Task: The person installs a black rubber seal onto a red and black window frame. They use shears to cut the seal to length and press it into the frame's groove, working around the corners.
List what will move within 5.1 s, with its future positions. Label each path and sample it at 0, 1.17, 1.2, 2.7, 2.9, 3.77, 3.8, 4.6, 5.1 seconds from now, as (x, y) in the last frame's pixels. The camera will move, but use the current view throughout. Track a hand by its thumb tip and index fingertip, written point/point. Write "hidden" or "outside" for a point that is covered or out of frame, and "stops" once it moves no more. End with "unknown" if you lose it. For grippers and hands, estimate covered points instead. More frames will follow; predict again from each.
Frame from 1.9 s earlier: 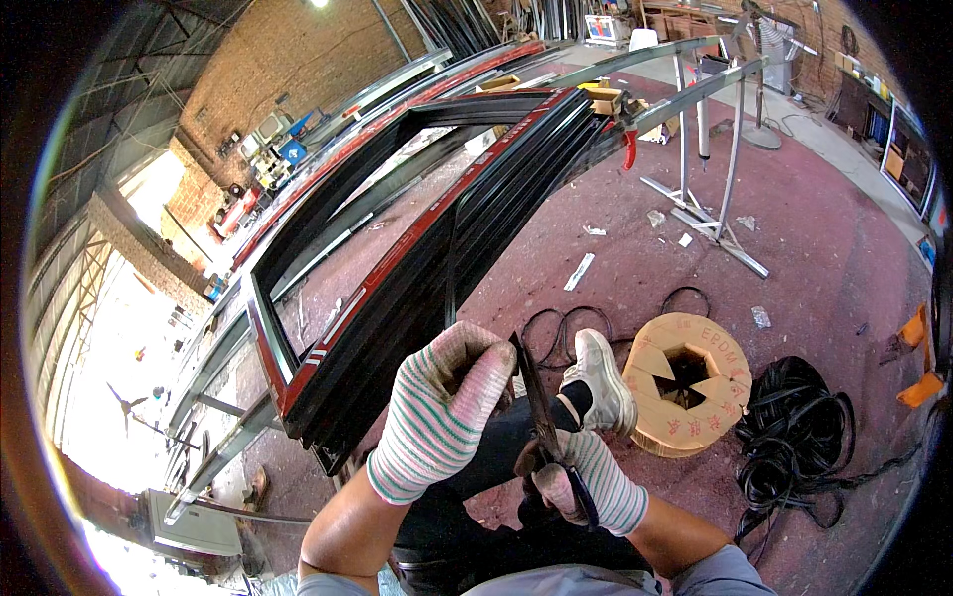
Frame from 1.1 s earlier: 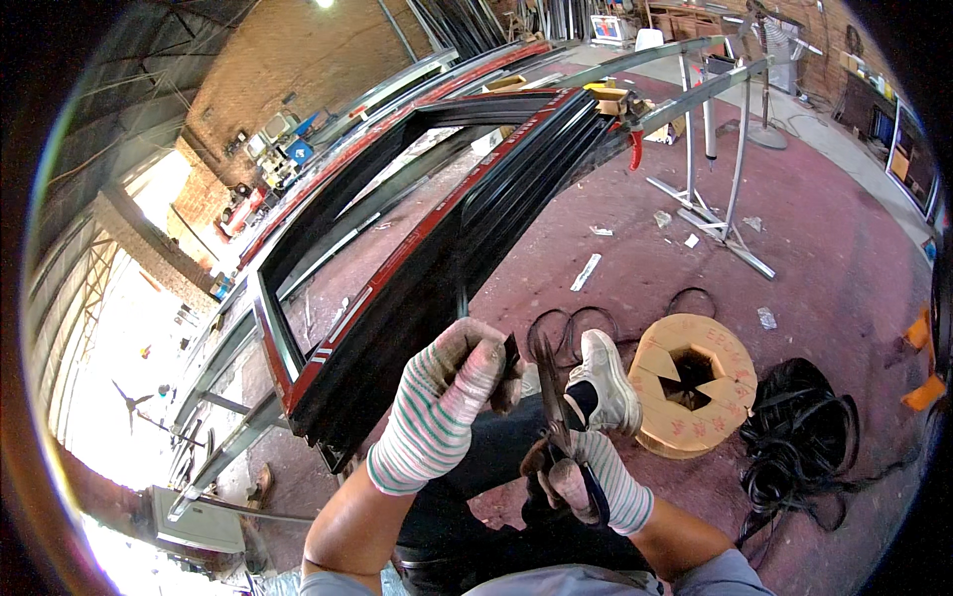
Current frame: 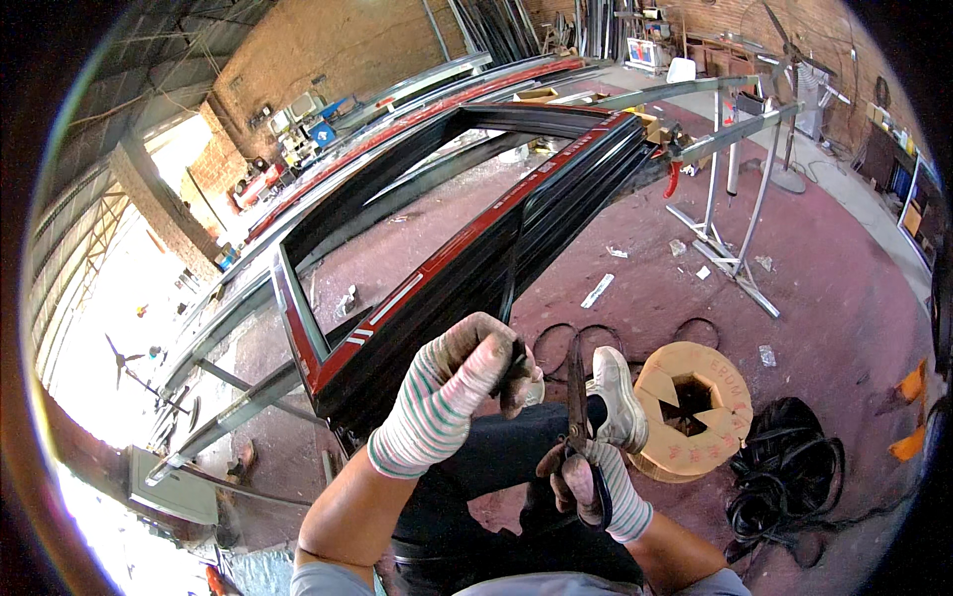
red and black window frame: (439, 231) (439, 231) (439, 231) (439, 231) (438, 256) (424, 263) (422, 263) (403, 269) (404, 275)
black rubber seal strip: (509, 295) (606, 276) (606, 276) (434, 385) (424, 361) (414, 369) (413, 369) (412, 358) (431, 350)
left hand: (499, 337)/(521, 355) (421, 459)/(409, 446) (421, 457)/(410, 445) (408, 463)/(399, 453) stops
right hand: (571, 441)/(539, 464) (474, 414)/(476, 396) (474, 415)/(475, 397) (373, 425)/(321, 348) (369, 383)/(325, 361) (367, 382)/(319, 347) (365, 382)/(316, 348) (348, 400)/(318, 339) (362, 387)/(358, 341)

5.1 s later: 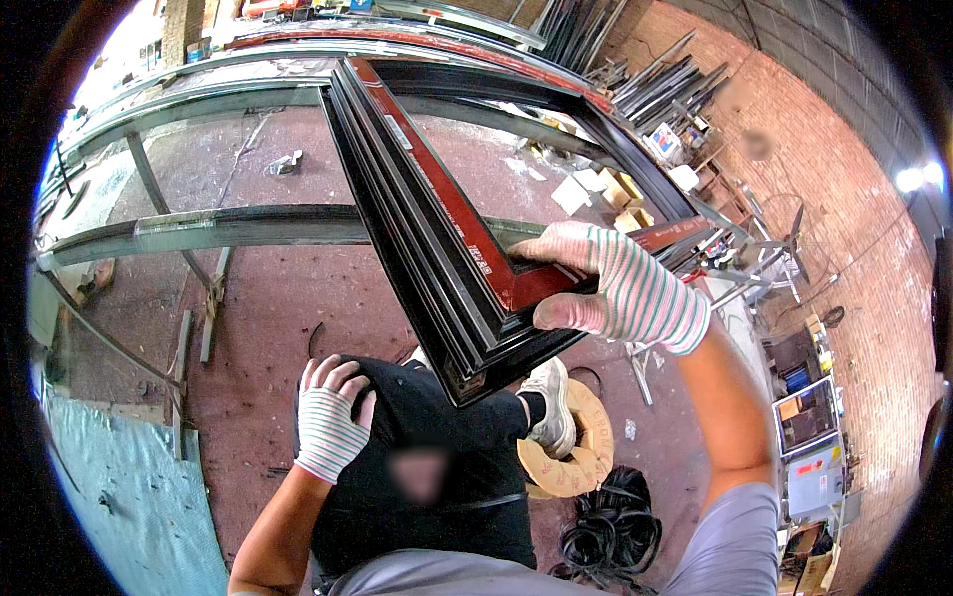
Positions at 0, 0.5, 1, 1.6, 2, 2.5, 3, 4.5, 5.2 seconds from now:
black rubber seal strip: (548, 307) (554, 304) (564, 296) (571, 288) (591, 280) (598, 270) (602, 264) (619, 252) (607, 263)
right hand: (534, 323)/(520, 261) (552, 322)/(534, 253) (568, 309)/(555, 252) (580, 298)/(569, 244) (601, 287)/(587, 235) (609, 280)/(598, 236) (616, 271)/(608, 232) (637, 262)/(627, 225) (623, 276)/(612, 229)

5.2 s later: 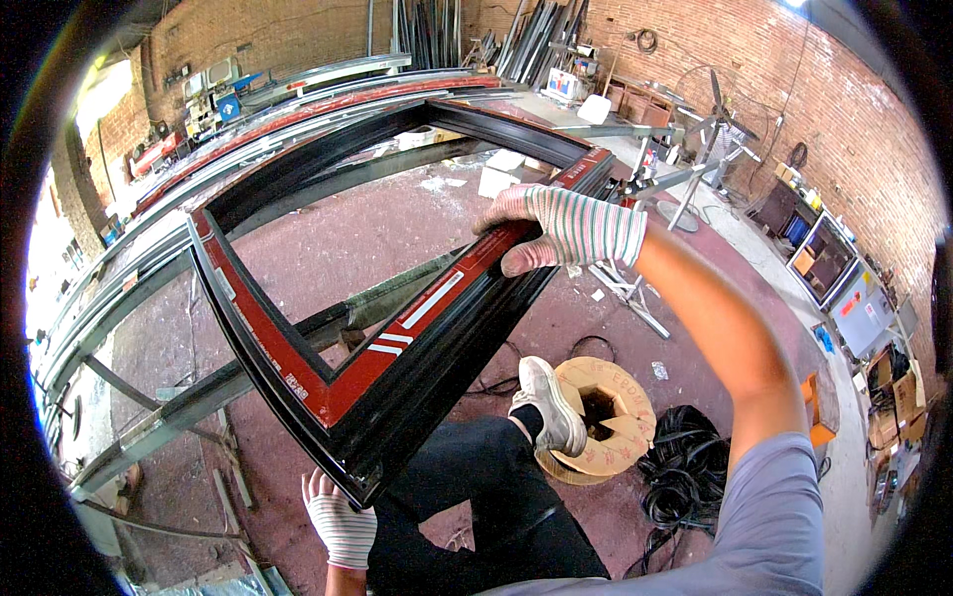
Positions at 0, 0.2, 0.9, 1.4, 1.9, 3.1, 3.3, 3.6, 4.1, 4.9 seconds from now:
right hand: (505, 280)/(480, 231) (502, 279)/(485, 236) (510, 264)/(493, 223) (520, 247)/(502, 211) (532, 233)/(515, 202) (544, 220)/(526, 189) (563, 203)/(550, 171) (556, 213)/(542, 176) (541, 223)/(527, 188) (387, 428)/(354, 360)

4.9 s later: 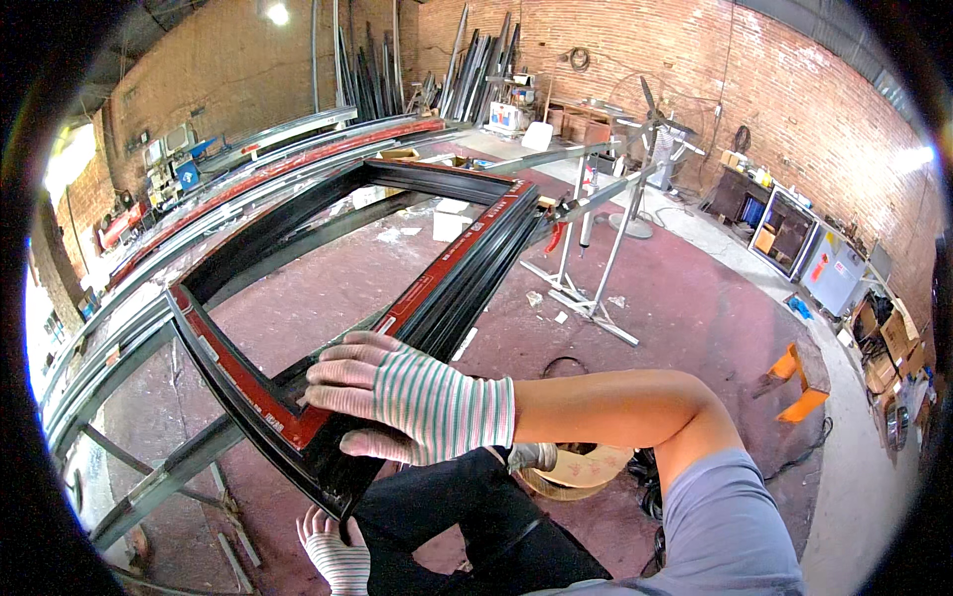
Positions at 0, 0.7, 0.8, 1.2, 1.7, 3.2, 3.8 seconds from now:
red and black window frame: (340, 298) (327, 312) (328, 312) (325, 319) (334, 311) (266, 324) (312, 334)
left hand: (351, 522)/(341, 516) (347, 532)/(334, 521) (346, 530)/(331, 518) (351, 534)/(315, 515) (349, 525)/(337, 515) (242, 466)/(199, 424) (288, 454)/(239, 422)
right hand: (349, 449)/(316, 397) (476, 244)/(466, 220) (482, 239)/(473, 215) (482, 245)/(471, 217) (474, 227)/(473, 222) (423, 384)/(358, 358) outside

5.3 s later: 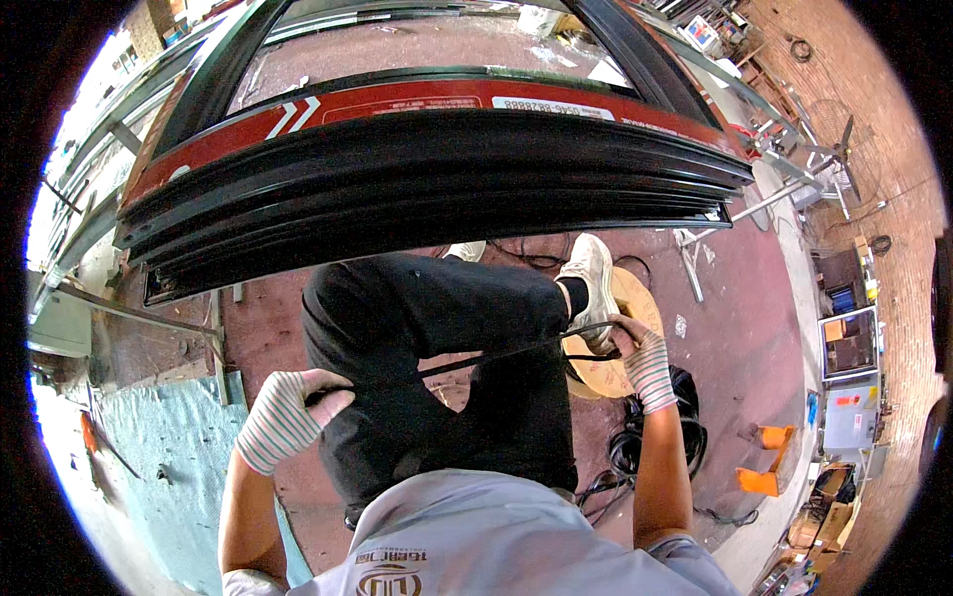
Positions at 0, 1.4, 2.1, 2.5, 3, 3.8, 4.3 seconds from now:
long black rubber seal strip: (476, 361) (432, 386) (449, 349) (428, 376) (406, 349) (397, 353) (385, 356)
left hand: (348, 396)/(347, 385) (404, 400)/(398, 382) (252, 357)/(253, 355) (241, 326)/(248, 313) (405, 350)/(409, 319) (388, 367)/(395, 358) (383, 369)/(390, 360)
right hand: (614, 331)/(612, 321) (460, 393)/(449, 373) (571, 357)/(571, 350) (489, 416)/(481, 390) (431, 417)/(424, 414) (446, 223)/(457, 202) (456, 331)/(463, 318)

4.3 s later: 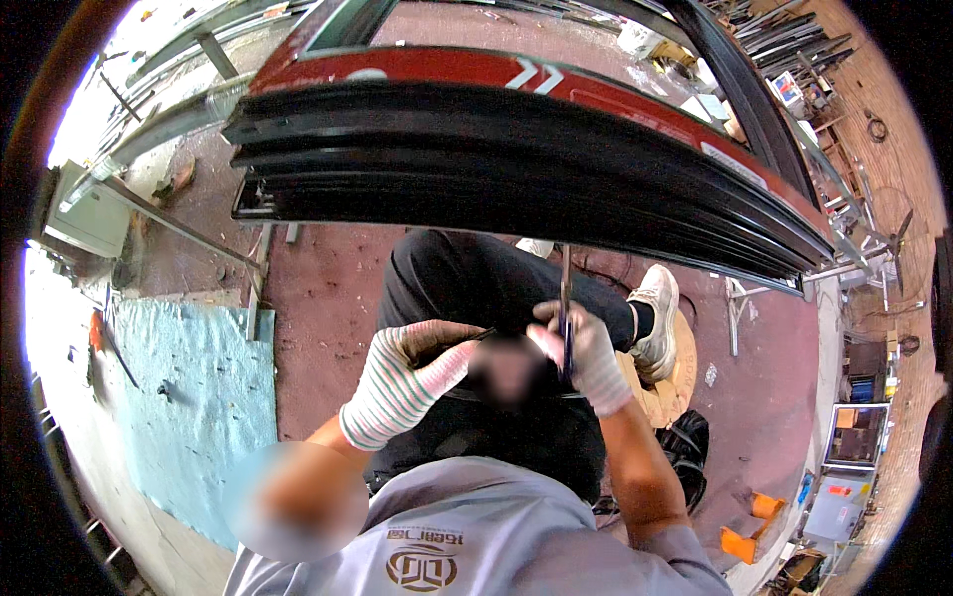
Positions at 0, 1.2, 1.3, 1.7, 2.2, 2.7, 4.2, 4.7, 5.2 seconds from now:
metal shears with dark handles: (566, 310) (581, 456) (578, 457) (572, 457) (563, 463) (559, 462) (573, 463) (571, 449) (579, 280)
long black rubber seal strip: (482, 337) (529, 396) (527, 397) (526, 398) (522, 402) (523, 406) (524, 407) (527, 391) (520, 359)
left hand: (480, 349)/(483, 341) (527, 394)/(514, 395) (525, 395)/(513, 395) (529, 396)/(518, 397) (519, 399)/(512, 403) (520, 408)/(511, 408) (520, 417)/(514, 412) (521, 395)/(512, 393) (514, 362)/(511, 367)
right hand: (535, 327)/(543, 316) (572, 473)/(571, 476) (571, 473)/(570, 478) (555, 484)/(574, 484) (545, 494)/(560, 486) (550, 495)/(561, 491) (566, 491)/(570, 480) (560, 474)/(563, 467) (551, 290)/(576, 268)

